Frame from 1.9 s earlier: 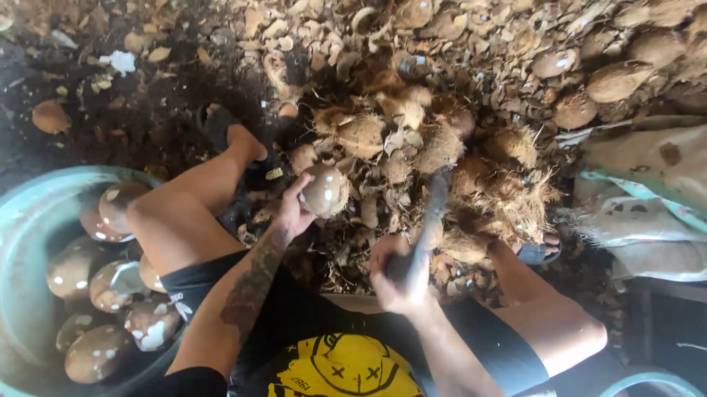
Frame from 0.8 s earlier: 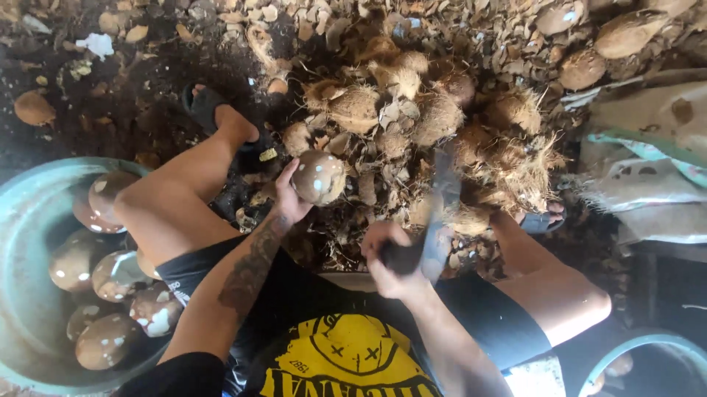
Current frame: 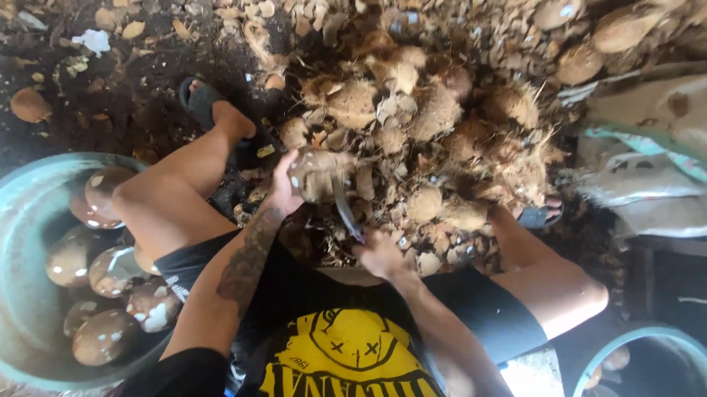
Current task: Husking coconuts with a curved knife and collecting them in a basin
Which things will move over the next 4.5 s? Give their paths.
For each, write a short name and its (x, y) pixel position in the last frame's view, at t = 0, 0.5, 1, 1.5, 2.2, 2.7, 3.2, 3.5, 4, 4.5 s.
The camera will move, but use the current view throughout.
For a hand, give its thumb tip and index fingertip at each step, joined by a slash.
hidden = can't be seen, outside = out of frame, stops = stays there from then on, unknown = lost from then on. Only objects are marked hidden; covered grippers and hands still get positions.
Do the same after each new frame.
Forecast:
curved knife: (344, 206) (425, 270) (437, 227) (388, 195) (451, 270) (392, 204) (349, 214) (345, 206) (406, 198) (349, 208)
left hand: (304, 145)/(313, 154) (300, 142)/(328, 148) (315, 155)/(320, 162) (300, 144)/(314, 146) (304, 143)/(306, 152) (295, 155)/(318, 157) (296, 150)/(313, 156) (297, 149)/(316, 148) (268, 142)/(301, 139) (292, 139)/(304, 145)
right hand: (362, 248)/(362, 243) (370, 258)/(377, 254) (379, 251)/(379, 249) (366, 232)/(365, 235) (367, 244)/(370, 244) (379, 243)/(375, 247) (359, 256)/(359, 256) (362, 260)/(360, 252) (372, 263)/(368, 262) (352, 251)/(352, 252)

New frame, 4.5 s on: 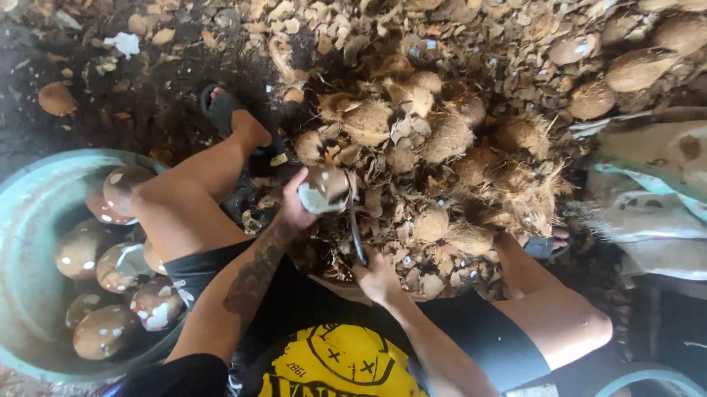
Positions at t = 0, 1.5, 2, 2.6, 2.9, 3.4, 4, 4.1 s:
curved knife: (355, 226) (399, 181) (393, 176) stops
shelled coconut with white patches: (326, 190) (292, 164) (223, 88) (200, 59) (205, 69) (241, 95) (83, 249) (105, 296)
left hand: (304, 155)/(315, 161) (267, 146)/(287, 150) (206, 74)/(211, 72) (170, 39)/(196, 65) (181, 45)/(197, 73) (221, 52)/(234, 74) (4, 261)/(66, 229) (59, 289)/(78, 267)
right hand: (354, 270)/(354, 270) (407, 212)/(416, 191) (346, 167)/(337, 177) (306, 192)/(289, 177) (298, 161)/(294, 158) (251, 89)/(231, 79) (120, 220)/(91, 186) (136, 267)/(109, 242)

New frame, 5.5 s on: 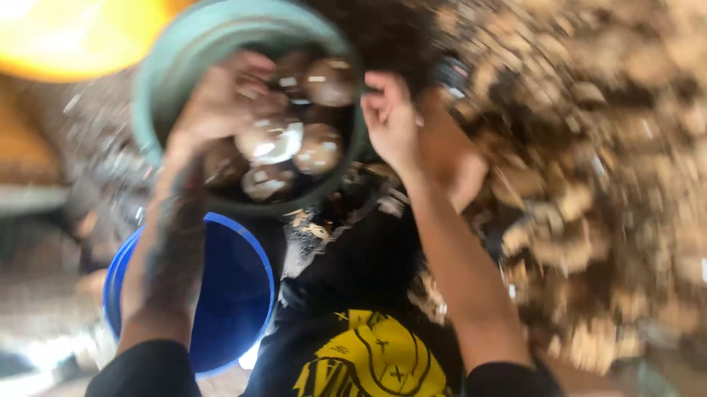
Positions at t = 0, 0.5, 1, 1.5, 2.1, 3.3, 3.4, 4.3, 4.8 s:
curved knife: (486, 238) (486, 238) (486, 238) (486, 231) (555, 278) (473, 269) (500, 281) (509, 247) (575, 273)
fibrous brown coconut: (438, 156) (438, 156) (438, 156) (435, 156) (514, 160) (437, 207) (438, 200) (449, 214) (472, 240)
left hand: (284, 105)/(273, 72) (469, 170)/(467, 159) (417, 156)/(402, 153) (446, 153)/(422, 152) (517, 117)/(513, 133) (431, 173)/(428, 179) (425, 171)/(425, 180) (437, 182)/(446, 189) (456, 199)/(462, 212)
right hand: (369, 105)/(370, 81) (501, 265)/(495, 263) (459, 282)/(473, 271) (456, 275)/(466, 268) (498, 283)/(497, 285) (424, 282)/(419, 285) (442, 284)/(438, 290) (466, 267)/(487, 261) (523, 256)/(500, 233)

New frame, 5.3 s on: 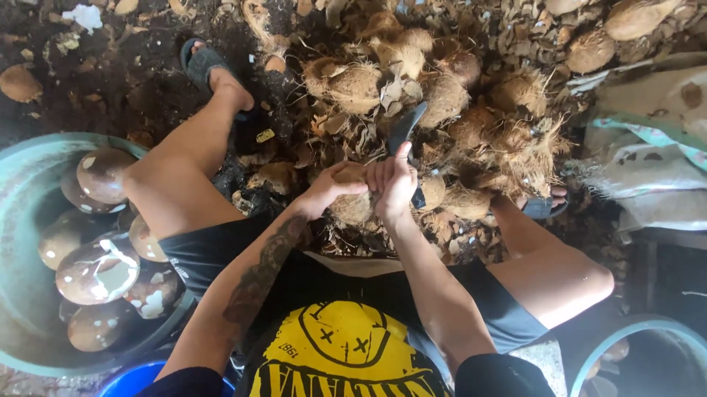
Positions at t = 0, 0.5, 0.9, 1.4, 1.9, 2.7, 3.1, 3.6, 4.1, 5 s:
fibrous brown coconut: (351, 196) (351, 193) (343, 192) (344, 190) (345, 187) (333, 173) (339, 177) (346, 176) (352, 183) (346, 203)
left hand: (371, 188)/(367, 165) (347, 168)/(362, 168) (342, 168)/(350, 175) (337, 167)/(347, 169) (339, 161)/(355, 164) (314, 152)/(341, 156) (318, 148)/(349, 151) (327, 149)/(356, 156) (330, 154)/(358, 159) (344, 209)/(364, 180)
right hand: (412, 146)/(389, 184) (434, 134)/(424, 173) (380, 190)/(387, 176) (401, 172)/(402, 171) (365, 189)/(364, 186) (383, 184)/(381, 177) (347, 210)/(364, 169) (375, 181)/(377, 183) (436, 173)/(435, 171) (368, 173)/(369, 175)

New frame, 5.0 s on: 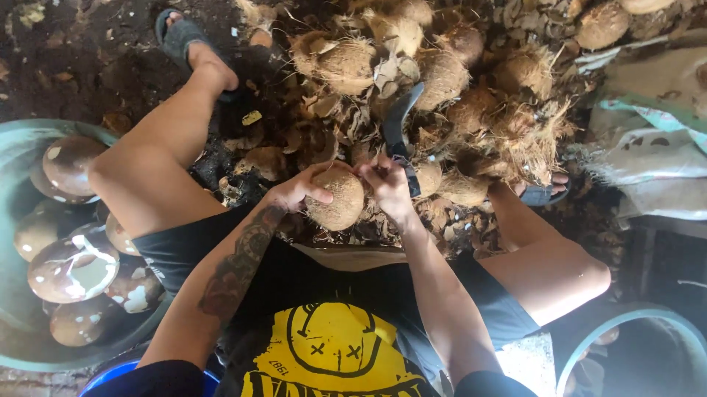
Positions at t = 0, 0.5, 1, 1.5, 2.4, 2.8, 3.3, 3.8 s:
curved knife: (395, 132) (395, 132) (395, 132) (390, 130) (441, 297) (394, 195) (358, 202) (345, 195)
fibrous brown coconut: (335, 197) (298, 159) (293, 133) (308, 148) (307, 157) (314, 160) stops
left hand: (333, 204)/(354, 172) (278, 124)/(309, 133) (258, 101)/(305, 102) (291, 116)/(306, 125) (292, 133)/(301, 137) (301, 139)/(307, 139) (298, 133)/(312, 133) (313, 138)/(329, 138)
right hand: (359, 164)/(360, 166) (559, 115)/(579, 100) (484, 128)/(516, 112) (391, 176)/(404, 162) (356, 269)/(355, 267) (364, 265)/(362, 263) (353, 261)/(350, 262) (348, 249)/(349, 259)

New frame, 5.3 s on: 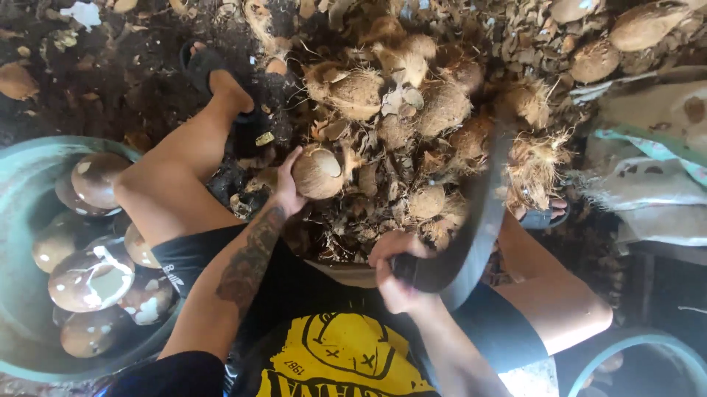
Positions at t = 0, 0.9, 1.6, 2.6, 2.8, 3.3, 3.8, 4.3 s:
curved knife: (470, 248) (374, 214) (388, 201) (358, 202) (357, 206) (370, 215) (362, 214) (441, 299)
left hand: (300, 148)/(315, 155) (283, 142)/(301, 140) (290, 144)/(313, 147) (295, 147)/(315, 143) (295, 149)/(312, 143) (306, 151)/(321, 147) (306, 143)/(317, 147) (297, 150)/(310, 152)
right hand: (379, 257)/(380, 259) (373, 253)/(373, 257) (375, 247)/(371, 255) (361, 257)/(368, 266) (356, 274)/(359, 283) (369, 249)/(373, 249) (352, 259)/(354, 252) (366, 248)/(365, 267)

